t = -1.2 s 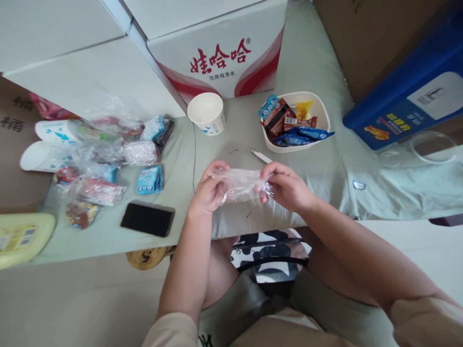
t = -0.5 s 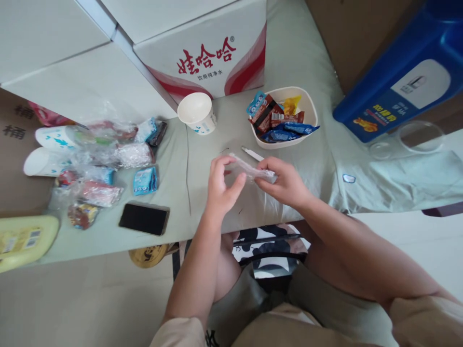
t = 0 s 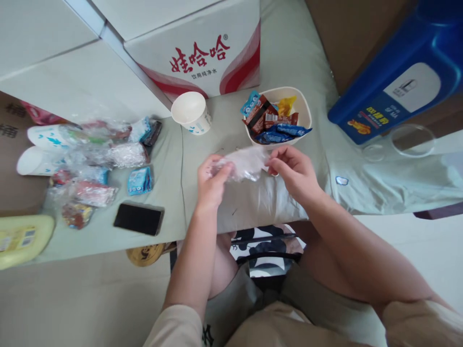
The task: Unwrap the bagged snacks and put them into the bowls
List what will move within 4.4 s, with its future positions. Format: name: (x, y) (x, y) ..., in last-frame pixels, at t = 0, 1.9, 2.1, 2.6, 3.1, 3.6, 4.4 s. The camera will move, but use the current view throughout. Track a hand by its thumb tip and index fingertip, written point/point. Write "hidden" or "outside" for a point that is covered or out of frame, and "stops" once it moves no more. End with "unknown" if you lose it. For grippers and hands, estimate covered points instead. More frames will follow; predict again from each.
brown snack packets: (129, 155) (168, 165) (219, 173) (205, 149) (183, 154) (225, 172) (238, 187)
clear plastic wrap: (129, 155) (168, 165) (219, 173) (205, 149) (183, 154) (225, 172) (236, 186)
white utility knife: (245, 156) (245, 156) (256, 162) (249, 167) (251, 165) (251, 170) (262, 171)
left hand: (231, 164)/(220, 167) (162, 146)/(171, 152) (202, 156)/(226, 158) (208, 151)/(202, 145) (188, 158)/(183, 153) (230, 179)/(220, 166) (229, 179)/(228, 184)
right hand: (267, 163)/(270, 164) (250, 175)/(249, 179) (266, 176)/(261, 173) (269, 173)/(262, 176) (267, 172)/(262, 169) (260, 184)/(254, 178) (247, 195)/(236, 176)

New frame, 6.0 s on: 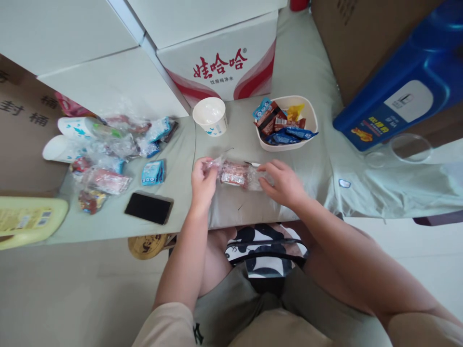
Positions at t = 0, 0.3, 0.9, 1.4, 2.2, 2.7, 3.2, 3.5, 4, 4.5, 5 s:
brown snack packets: (234, 174) (233, 175) (235, 175) (238, 170) (240, 168) (244, 164) (314, 103) (286, 114) stops
clear plastic wrap: (231, 173) (230, 173) (229, 178) (235, 174) (227, 173) (226, 179) (235, 182) (235, 184) (227, 185) (232, 181) (239, 175)
right hand: (260, 178)/(254, 172) (256, 182)/(249, 170) (244, 209)/(237, 207) (249, 182)/(240, 179) (235, 176)/(235, 157) (236, 167)/(235, 155) (292, 122)/(308, 94) (295, 133)/(295, 118) (237, 198)/(232, 163) (246, 163)/(250, 181) (265, 148)/(263, 167)

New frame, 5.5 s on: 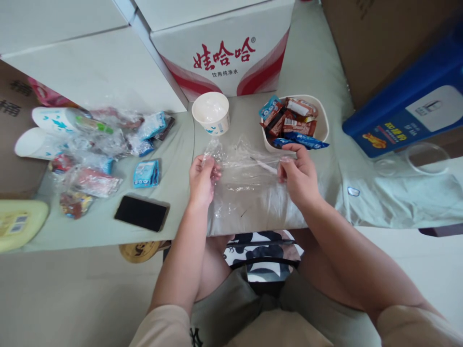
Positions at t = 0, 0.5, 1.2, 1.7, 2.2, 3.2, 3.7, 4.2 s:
clear plastic wrap: (245, 177) (242, 177) (238, 170) (241, 178) (238, 181) (237, 179) (238, 192) (247, 209)
left hand: (212, 155)/(208, 163) (208, 157)/(208, 167) (200, 157)/(200, 164) (205, 158)/(201, 164) (207, 160)/(203, 166) (209, 165)/(206, 164) (195, 163)/(195, 173) (231, 171)/(223, 180)
right hand: (280, 158)/(282, 151) (273, 158)/(275, 167) (279, 157)/(286, 151) (272, 165)/(274, 163) (268, 171)/(264, 172) (281, 169)/(277, 167) (284, 174)/(285, 184) (257, 188)/(252, 182)

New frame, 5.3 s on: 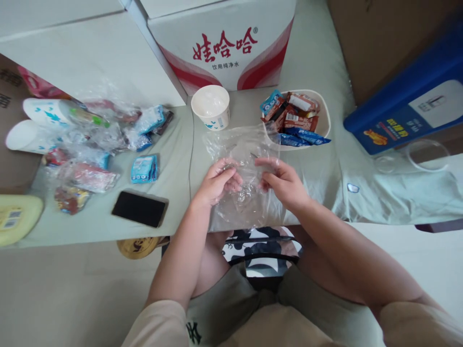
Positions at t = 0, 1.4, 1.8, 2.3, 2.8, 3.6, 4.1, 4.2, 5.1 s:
clear plastic wrap: (245, 173) (243, 190) (241, 191) (240, 191) (240, 189) (239, 194) (239, 195) (239, 197) (244, 196)
left hand: (240, 169)/(237, 167) (213, 148)/(231, 174) (230, 164)/(232, 173) (231, 167)/(232, 172) (233, 168)/(232, 169) (236, 169)/(234, 171) (236, 169)/(234, 170) (233, 165)/(231, 177) (247, 184)/(246, 187)
right hand: (261, 175)/(253, 163) (258, 173)/(256, 178) (260, 184)/(255, 175) (256, 183)/(255, 174) (256, 182)/(254, 173) (253, 187)/(251, 186) (254, 189)/(254, 170) stops

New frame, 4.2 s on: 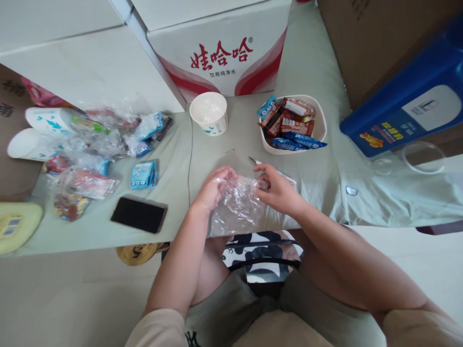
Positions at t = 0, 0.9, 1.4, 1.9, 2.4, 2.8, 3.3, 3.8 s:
clear plastic wrap: (238, 201) (243, 200) (239, 177) (240, 183) (241, 184) (241, 186) stops
left hand: (232, 170)/(230, 181) (246, 189)/(244, 192) (233, 175)/(231, 168) (237, 179)/(236, 174) (237, 178)/(238, 175) (239, 179)/(239, 174) stops
right hand: (255, 191)/(253, 173) (254, 192)/(251, 172) (248, 189)/(260, 156) (253, 186)/(251, 175) (253, 187)/(251, 185) (252, 191)/(251, 189) (252, 193)/(255, 195) (250, 195)/(252, 197)

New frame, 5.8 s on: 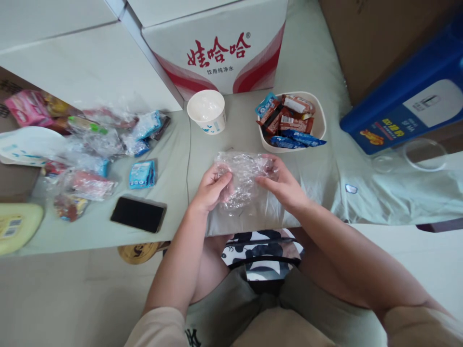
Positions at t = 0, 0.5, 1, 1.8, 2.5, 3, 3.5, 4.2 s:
clear plastic wrap: (242, 178) (252, 175) (245, 180) (233, 179) hidden hidden hidden hidden
white utility knife: (274, 171) (274, 171) (274, 171) (274, 171) (274, 171) (274, 171) (274, 171) (270, 159)
wrapped light blue snack packets: (143, 173) (143, 173) (143, 173) (143, 173) (143, 173) (143, 173) (148, 174) (234, 173)
left hand: (233, 173)/(229, 172) (203, 160)/(199, 165) (244, 180)/(240, 177) (233, 167)/(230, 168) unknown
right hand: (254, 178)/(258, 158) (258, 175)/(264, 177) (251, 184)/(254, 164) (252, 192)/(233, 186) (242, 197)/(231, 197) (243, 198)/(235, 200) (238, 205)/(229, 206) (274, 175)/(270, 162)

